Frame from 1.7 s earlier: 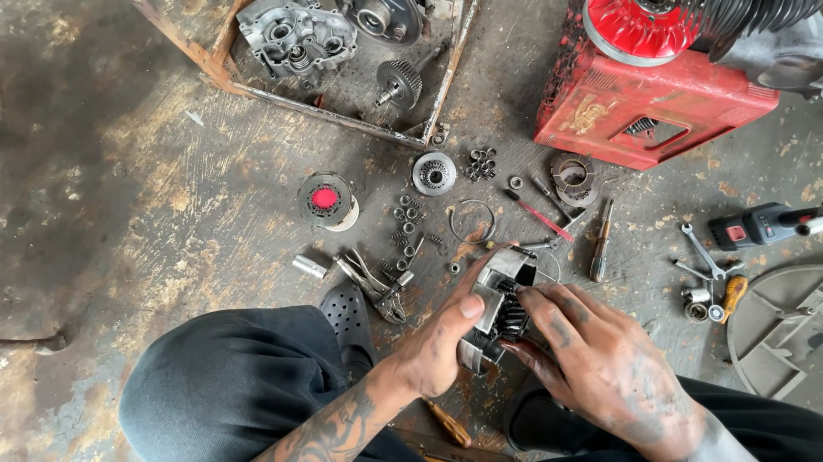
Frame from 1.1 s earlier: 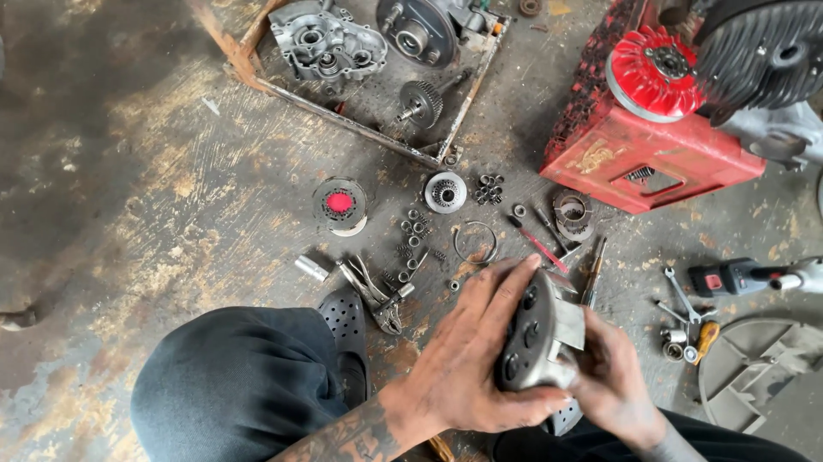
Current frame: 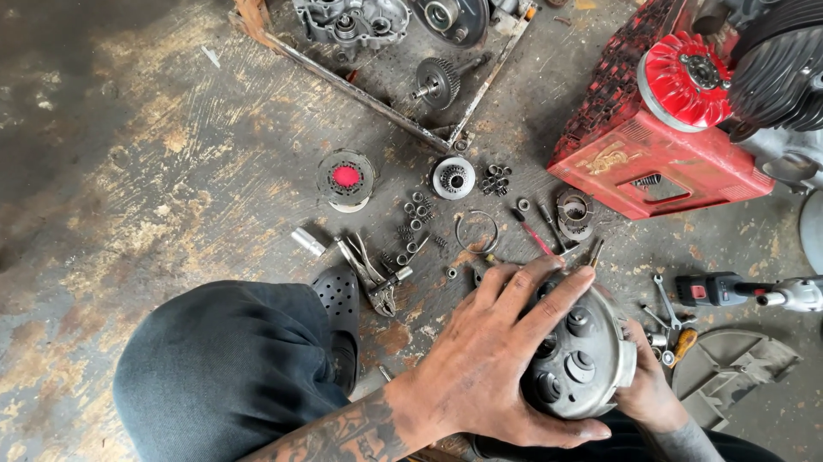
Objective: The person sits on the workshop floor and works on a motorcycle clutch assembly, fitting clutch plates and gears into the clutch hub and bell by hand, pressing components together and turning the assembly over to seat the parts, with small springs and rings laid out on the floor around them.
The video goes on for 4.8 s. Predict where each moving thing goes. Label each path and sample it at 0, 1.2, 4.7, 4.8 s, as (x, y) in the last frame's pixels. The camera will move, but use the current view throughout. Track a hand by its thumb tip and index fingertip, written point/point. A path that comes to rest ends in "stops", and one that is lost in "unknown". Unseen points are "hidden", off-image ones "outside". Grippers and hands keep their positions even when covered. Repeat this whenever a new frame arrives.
slotted steel clutch basket with round holes: (576, 352) (520, 317) (528, 355) (536, 367)
perforated clutch hub plate with central shaft: hidden (536, 319) (526, 348) (529, 360)
left hand: (593, 434)/(591, 269) (522, 325)/(529, 259) (470, 272)/(539, 289) (472, 280)/(547, 313)
right hand: (594, 368)/(602, 321) (612, 347)/(609, 309) unknown

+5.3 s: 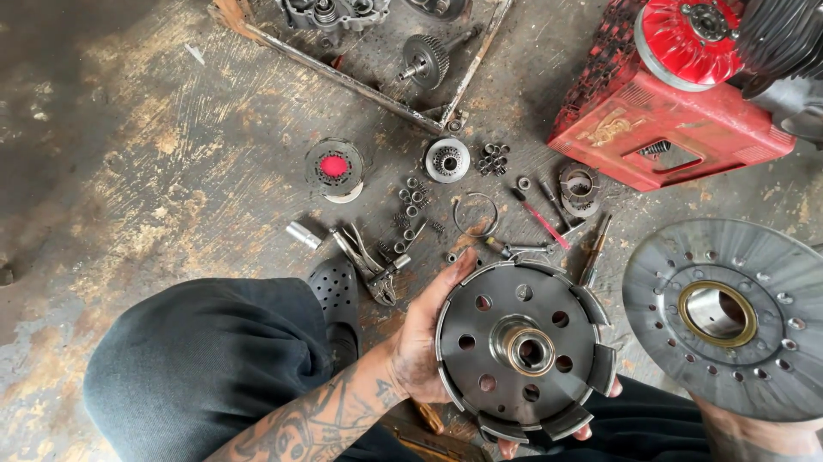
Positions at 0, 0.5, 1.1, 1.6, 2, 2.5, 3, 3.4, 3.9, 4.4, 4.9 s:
slotted steel clutch basket with round holes: (523, 350) (518, 339) (489, 338) (484, 330) (476, 317) (489, 322) (494, 315) (503, 317) (502, 317) (489, 311) (485, 316)
steel clutch disc with central gears: hidden hidden (545, 342) (528, 332) (517, 318) (498, 321) (509, 322) (518, 317) (514, 313) (496, 311) (501, 317)
left hand: (456, 256)/(539, 300) (458, 252)/(544, 291) (471, 272)/(543, 280) (465, 275)/(528, 279) (457, 282)/(508, 269) (453, 282)/(513, 288) (489, 311)/(512, 259) (495, 320)/(513, 255) (503, 329)/(511, 251) (454, 285)/(501, 305) (469, 304)/(507, 297)

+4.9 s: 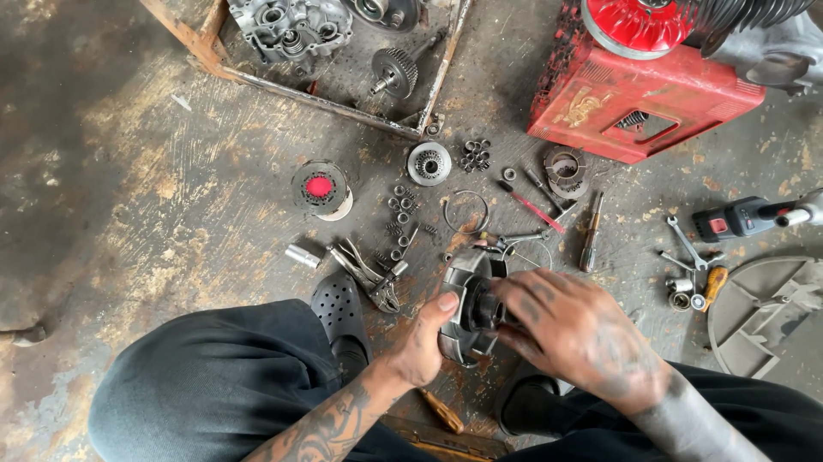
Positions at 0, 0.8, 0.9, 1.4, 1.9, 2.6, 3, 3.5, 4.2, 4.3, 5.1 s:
slotted steel clutch basket with round holes: (468, 305) (472, 305) (473, 306) (475, 311) (503, 313) (493, 313) (480, 310) (483, 309) (490, 333) stops
left hand: (449, 296)/(490, 285) (441, 294)/(489, 293) (434, 285)/(488, 287) (423, 271)/(490, 264) (516, 356)/(497, 237) (505, 372)/(501, 236) (502, 374)/(491, 239) (505, 377)/(492, 245) (502, 399)/(510, 268) (499, 408)/(510, 272) (501, 401)/(512, 273)
right hand: (500, 328)/(500, 292) (490, 341)/(503, 274) (489, 344)/(506, 260) (496, 384)/(509, 231) (552, 270)/(487, 273) (535, 275)/(483, 281) (524, 289)/(476, 284) (519, 316)/(476, 293) (523, 341)/(480, 298) (523, 351)/(479, 289) (523, 350)/(483, 276)

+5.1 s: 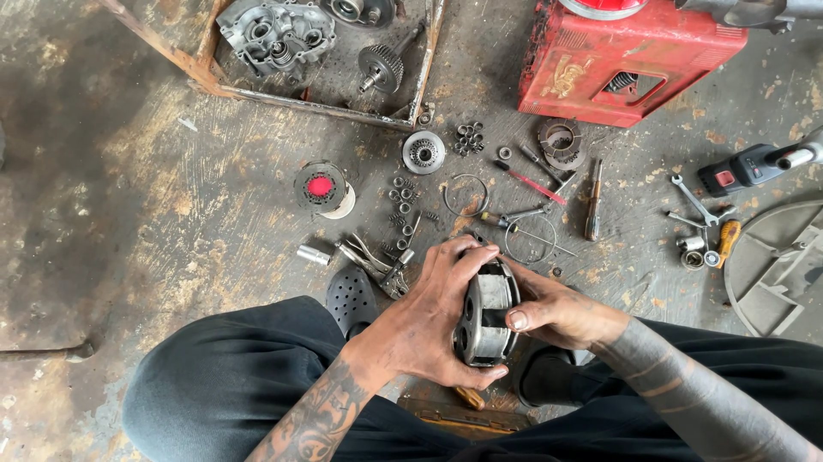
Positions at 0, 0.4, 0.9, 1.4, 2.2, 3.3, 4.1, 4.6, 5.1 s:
slotted steel clutch basket with round holes: (485, 313) (489, 310) (492, 315) (498, 322) (451, 260) (438, 271) stops
steel clutch disc with central gears: hidden hidden hidden hidden (590, 276) (550, 253) (489, 282) stops
perforated clutch hub plate with central shaft: hidden hidden hidden hidden (567, 241) (521, 240) hidden hidden hidden
left hand: (495, 373)/(493, 247) (498, 368)/(496, 248) (496, 370)/(503, 249) (501, 376)/(510, 258) (449, 250)/(449, 249) (462, 200)/(454, 217) (439, 244)/(512, 228) (458, 252)/(506, 230) (447, 241)/(517, 233)
right hand: (516, 324)/(477, 258) (522, 324)/(483, 257) (528, 325)/(481, 264) (533, 336)/(491, 270) (639, 224)/(549, 210) (542, 245)/(516, 205) (495, 312)/(520, 254) (498, 306)/(512, 263) (508, 320)/(509, 250)

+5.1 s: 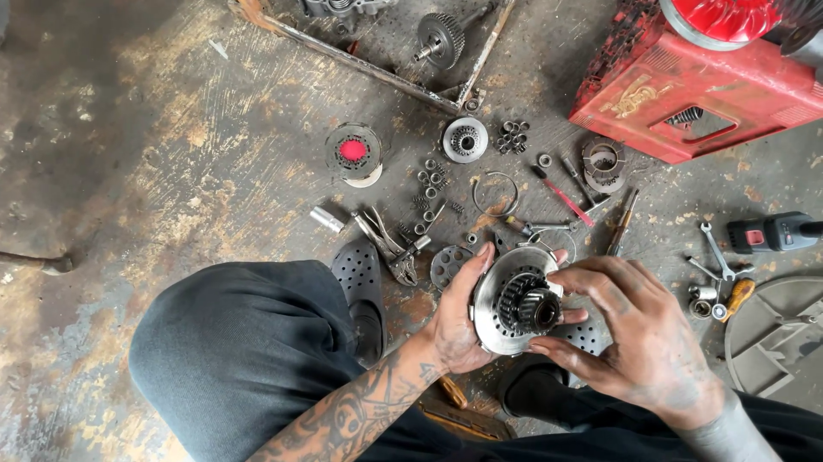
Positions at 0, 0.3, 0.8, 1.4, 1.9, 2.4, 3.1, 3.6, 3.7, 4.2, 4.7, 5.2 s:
steel clutch disc with central gears: (518, 302) (519, 303) (513, 297) (515, 297) (531, 306) (557, 333) (539, 321) (550, 328) (553, 327) (564, 331) (582, 331) (558, 312)
perforated clutch hub plate with central shaft: hidden hidden hidden hidden hidden (537, 333) (499, 326) (520, 328) (534, 321) (549, 329) (555, 326) (539, 313)
left hand: (486, 248)/(563, 255) (490, 252)/(561, 256) (485, 248)/(552, 254) (496, 237)/(546, 263) (513, 242)/(567, 256) (537, 311)/(585, 307) (496, 292)/(534, 306) (514, 324)/(564, 269) (523, 337)/(570, 264) (536, 361)/(572, 262) (554, 381)/(567, 252) (530, 307)/(555, 270)
right hand: (535, 346)/(556, 275) (532, 342)/(538, 292) (531, 350)/(526, 277) (515, 353)/(512, 245) (523, 357)/(540, 248) (537, 386)/(577, 274) (549, 377)/(575, 292) (564, 368)/(582, 310) (567, 366)/(586, 312) (575, 376)/(596, 319) (580, 375)/(596, 315) (528, 376)/(568, 246)

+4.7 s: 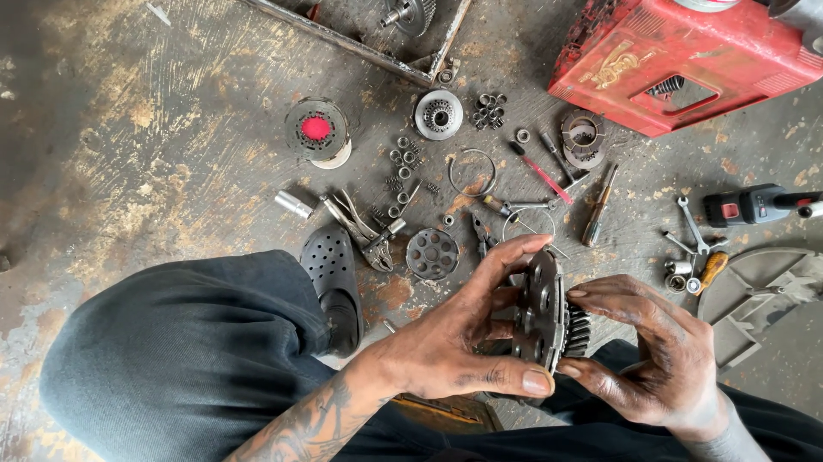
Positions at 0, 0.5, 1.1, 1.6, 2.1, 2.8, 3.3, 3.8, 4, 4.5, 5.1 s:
slotted steel clutch basket with round holes: (432, 254) (432, 254) (432, 254) (457, 232) (636, 312) outside (469, 349) (485, 341) (497, 328) (519, 347) (506, 349)
steel clutch disc with central gears: (566, 326) (541, 302) (605, 229) (587, 228) (608, 269) (808, 306) (758, 274) (751, 276) (747, 277) (558, 331) (555, 341)
perforated clutch hub plate with central shaft: (538, 321) (521, 303) (593, 224) hidden hidden (771, 297) (737, 263) (731, 269) (728, 272) (525, 331) hidden
left hand: (535, 389)/(549, 242) (512, 298)/(538, 256) (409, 248)/(403, 237) (410, 241)/(403, 228) (440, 202)/(440, 181) (397, 304)/(482, 298) (404, 290)/(458, 291) (402, 283)/(459, 288) (418, 296)/(480, 287) (471, 327)/(506, 283) (492, 360)/(517, 273)
right hand: (564, 368)/(580, 305) (511, 367)/(551, 232) (558, 280)/(639, 169) (540, 275)/(613, 169) (562, 321)/(638, 199) (724, 375)/(785, 215) (677, 325)/(747, 195) unknown

